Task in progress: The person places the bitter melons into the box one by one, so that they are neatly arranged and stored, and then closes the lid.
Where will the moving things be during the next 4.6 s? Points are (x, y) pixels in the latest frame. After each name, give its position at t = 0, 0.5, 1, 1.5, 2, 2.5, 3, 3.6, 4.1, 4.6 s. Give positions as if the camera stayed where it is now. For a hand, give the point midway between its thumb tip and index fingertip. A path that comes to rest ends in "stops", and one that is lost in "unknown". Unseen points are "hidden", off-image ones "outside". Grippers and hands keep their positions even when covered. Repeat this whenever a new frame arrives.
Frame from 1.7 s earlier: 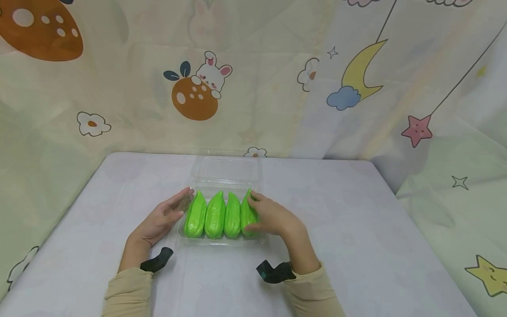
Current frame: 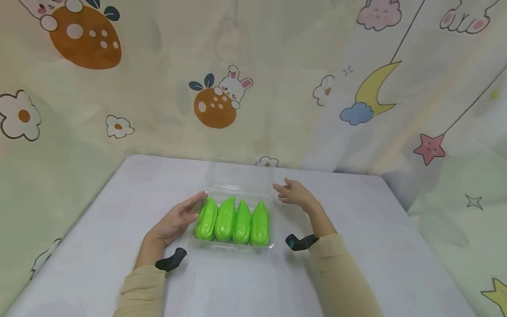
clear plastic hinged box lid: (242, 175) (241, 177) (241, 170) (241, 159) (237, 186) (238, 203) (237, 213) (236, 217) stops
left hand: (203, 206) (203, 206) (203, 206) (202, 205) (196, 199) (197, 194) (201, 199) (197, 212) (198, 219) (198, 220)
right hand: (282, 183) (276, 186) (273, 183) (276, 184) (280, 197) (278, 199) (279, 201) (280, 211) (279, 220) (279, 224)

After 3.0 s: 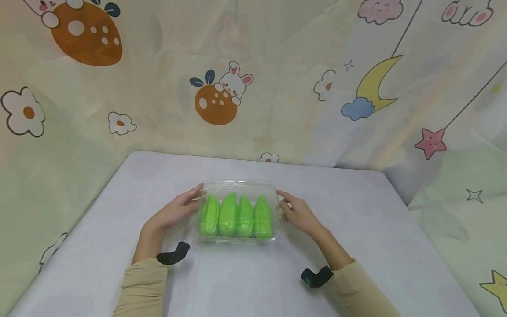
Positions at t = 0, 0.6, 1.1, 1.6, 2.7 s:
left hand: (203, 195) (199, 207) (200, 214) stops
right hand: (280, 197) (281, 206) (280, 215) (280, 219) (280, 219)

